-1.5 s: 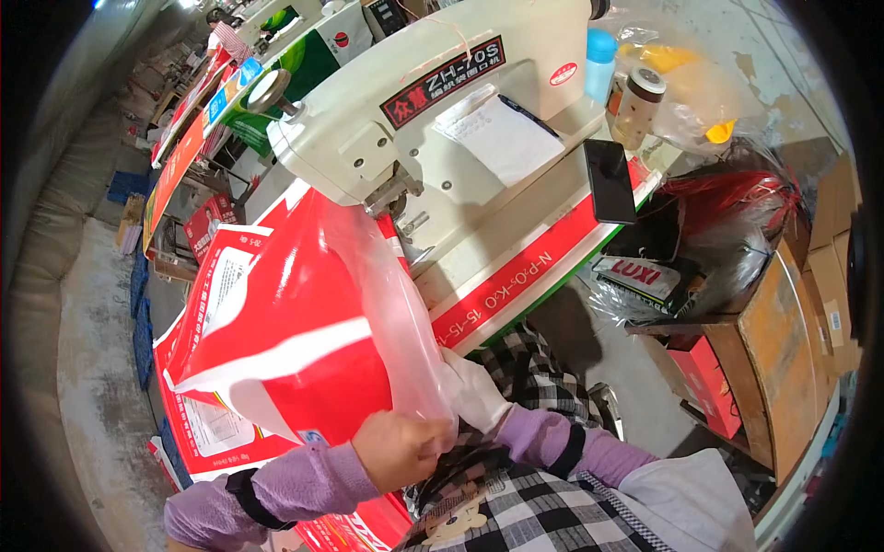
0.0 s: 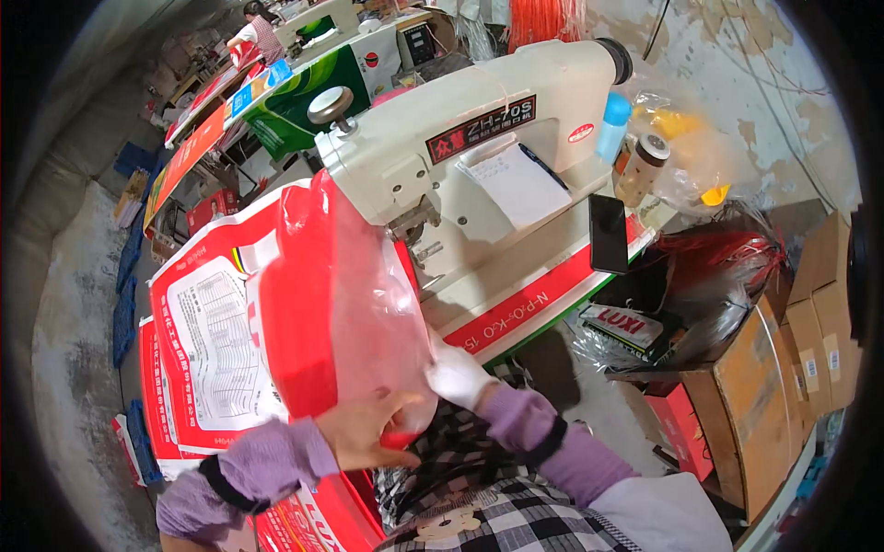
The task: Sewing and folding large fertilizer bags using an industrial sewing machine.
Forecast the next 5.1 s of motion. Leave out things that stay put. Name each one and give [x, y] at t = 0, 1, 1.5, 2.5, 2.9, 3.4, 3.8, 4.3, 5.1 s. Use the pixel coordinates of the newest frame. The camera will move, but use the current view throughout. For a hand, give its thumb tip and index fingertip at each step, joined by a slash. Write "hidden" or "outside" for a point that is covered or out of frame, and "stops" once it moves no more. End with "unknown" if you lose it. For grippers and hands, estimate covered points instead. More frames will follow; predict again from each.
red and white LUXI fertilizer bag: [297, 317] [286, 343] [316, 269] [248, 284] [283, 347] [232, 381] [257, 353] [257, 282] [258, 539]
left hand: [415, 457]/[417, 410] [464, 454]/[457, 446] [319, 367]/[330, 363] [28, 319]/[23, 295] [505, 436]/[546, 411] [405, 292]/[397, 267] [416, 480]/[415, 454] [265, 407]/[255, 373] outside
right hand: [426, 362]/[430, 324] [434, 350]/[453, 309] [430, 315]/[427, 276] [413, 403]/[392, 384] [429, 445]/[414, 436] [439, 447]/[457, 450] [468, 416]/[468, 416] [364, 383]/[378, 371] [309, 473]/[291, 467]

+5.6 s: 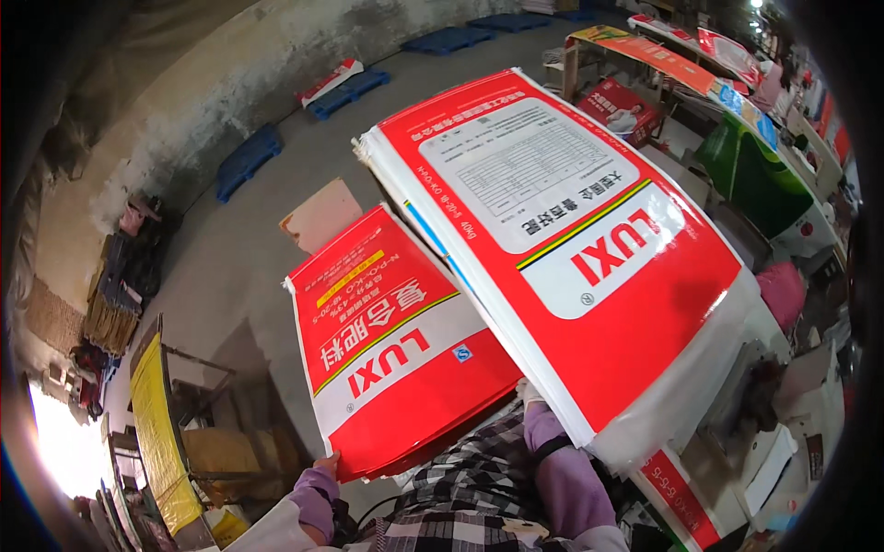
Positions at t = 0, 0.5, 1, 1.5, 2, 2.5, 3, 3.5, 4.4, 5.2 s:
red and white LUXI fertilizer bag: [394, 345] [623, 471] stops
red and white LUXI fertilizer bag: [566, 235] [566, 235] [580, 225] [582, 225] [583, 222] [572, 211] [571, 209] [523, 246] [517, 246] [602, 365]
left hand: [339, 451]/[341, 453] [629, 414]/[636, 402] [642, 387]/[637, 386] [641, 386]/[634, 388] [625, 341]/[621, 355] [589, 368]/[601, 357] [603, 370]/[588, 365] [407, 400]/[420, 377] [387, 264]/[397, 255] [724, 361]/[728, 373]
right hand: [527, 395]/[524, 387] [522, 457]/[524, 450] [647, 394]/[644, 394] [648, 401]/[639, 406] [640, 417]/[640, 421] [624, 379]/[626, 367] [587, 413]/[583, 398] [692, 357]/[692, 357] [640, 375]/[648, 356] outside/[607, 537]

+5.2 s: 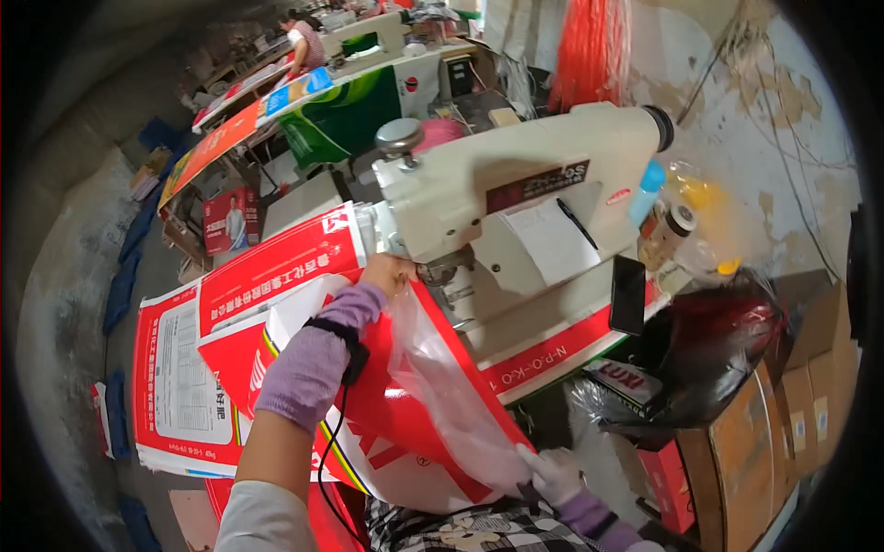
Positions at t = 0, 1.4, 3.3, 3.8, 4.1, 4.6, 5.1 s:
red and white LUXI fertilizer bag: [366, 393] [266, 335] [308, 348] [275, 354] [286, 349] stops
left hand: [400, 281]/[413, 278] [404, 415]/[413, 414] [442, 482]/[429, 471] [474, 440]/[471, 434] [474, 451]/[469, 442] [472, 453]/[461, 445] [478, 450]/[467, 438]
right hand: [536, 466]/[520, 451] [434, 375]/[423, 354] [438, 388]/[435, 355] [464, 391]/[458, 375] [479, 381]/[472, 371] [476, 375]/[471, 369] [473, 383]/[472, 376]

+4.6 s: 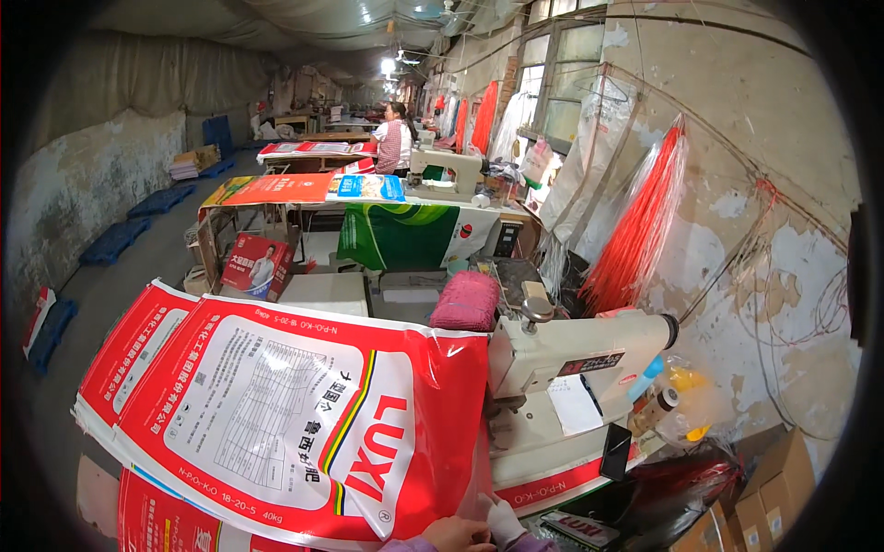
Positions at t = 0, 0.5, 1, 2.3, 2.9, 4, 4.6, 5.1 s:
red and white LUXI fertilizer bag: [315, 421] [321, 420] [316, 418] [413, 458] [429, 442] [397, 407] [360, 417] [394, 455]
left hand: [496, 547]/[484, 542] [497, 548]/[485, 539] [495, 549]/[486, 538] outside outside [201, 301]/[208, 294] [160, 394]/[175, 384] [451, 425]/[460, 400]
right hand: [482, 497]/[475, 493] [479, 503]/[474, 499] [474, 507]/[468, 503] [483, 495]/[491, 478] [462, 452]/[475, 427] [496, 527]/[493, 519] [445, 544]/[434, 535] outside

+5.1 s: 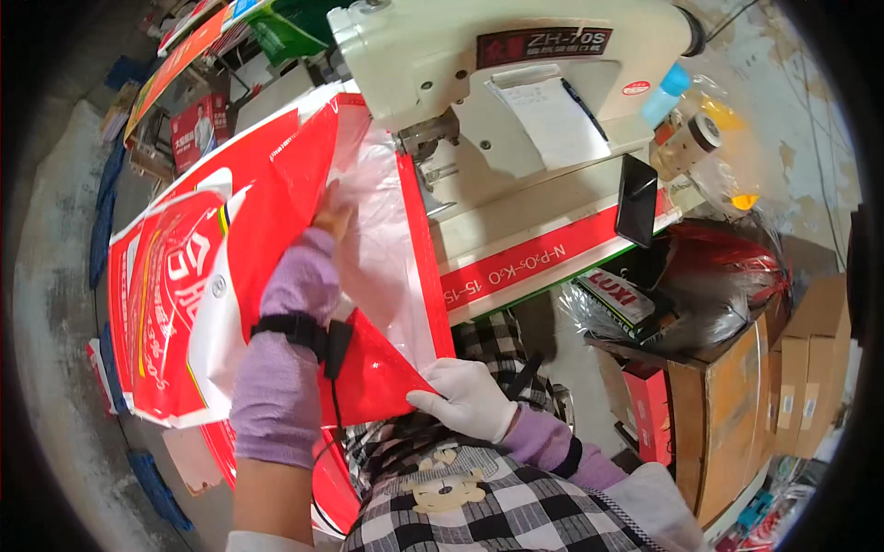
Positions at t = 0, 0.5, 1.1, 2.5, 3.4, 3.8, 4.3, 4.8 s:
red and white LUXI fertilizer bag: [262, 276] [281, 274] [235, 215] [276, 454] [270, 468] stops
red and white LUXI fertilizer bag: [183, 367] [183, 367] [183, 367] [183, 367] [207, 298] [227, 298] stops
left hand: [372, 190]/[373, 154] [432, 282]/[422, 237] [217, 355]/[211, 323] [343, 522]/[333, 525] [204, 337]/[215, 331] [298, 461]/[259, 448] [361, 476]/[332, 462] [363, 475]/[323, 459]
right hand: [417, 396]/[437, 395] [441, 395]/[459, 394] [366, 326]/[366, 313] [332, 381]/[330, 375] [311, 301]/[334, 307] [325, 338]/[328, 312] [336, 325]/[336, 313] [332, 329]/[343, 324]

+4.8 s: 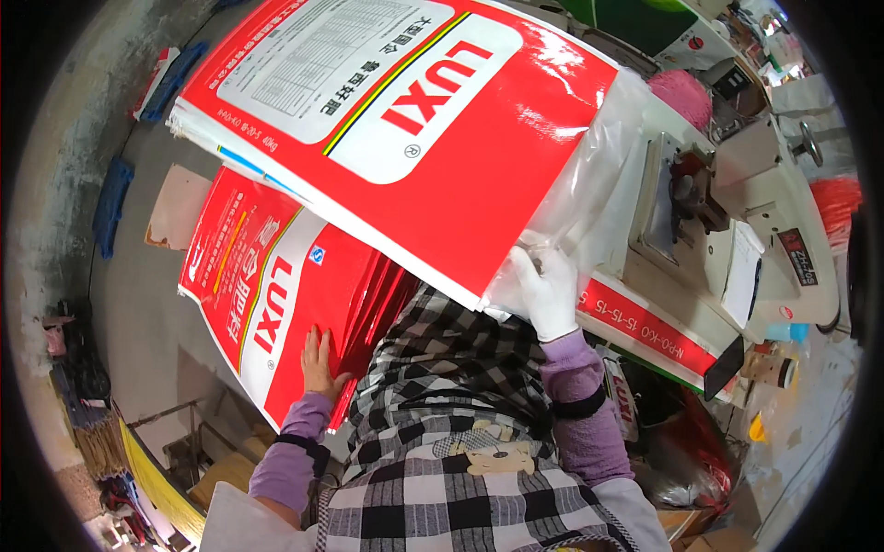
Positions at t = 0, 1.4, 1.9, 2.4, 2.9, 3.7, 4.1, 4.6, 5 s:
red and white LUXI fertilizer bag: [401, 117] [381, 87] [377, 149] [384, 147] [283, 132] [496, 204] [537, 113] [460, 120] [484, 117]
left hand: [345, 373]/[327, 331] [451, 258]/[461, 232] [253, 360]/[257, 335] [239, 328]/[232, 315] outside [626, 161]/[629, 173] [544, 250]/[557, 234] [537, 303]/[534, 307] [608, 372]/[614, 366]
right hand: [517, 249]/[517, 251] [475, 270]/[482, 258] [614, 199]/[631, 196] [614, 204]/[618, 195] [378, 375]/[357, 341] [556, 424]/[564, 407] [617, 292]/[632, 267] [572, 271]/[555, 249] [551, 331]/[566, 304]

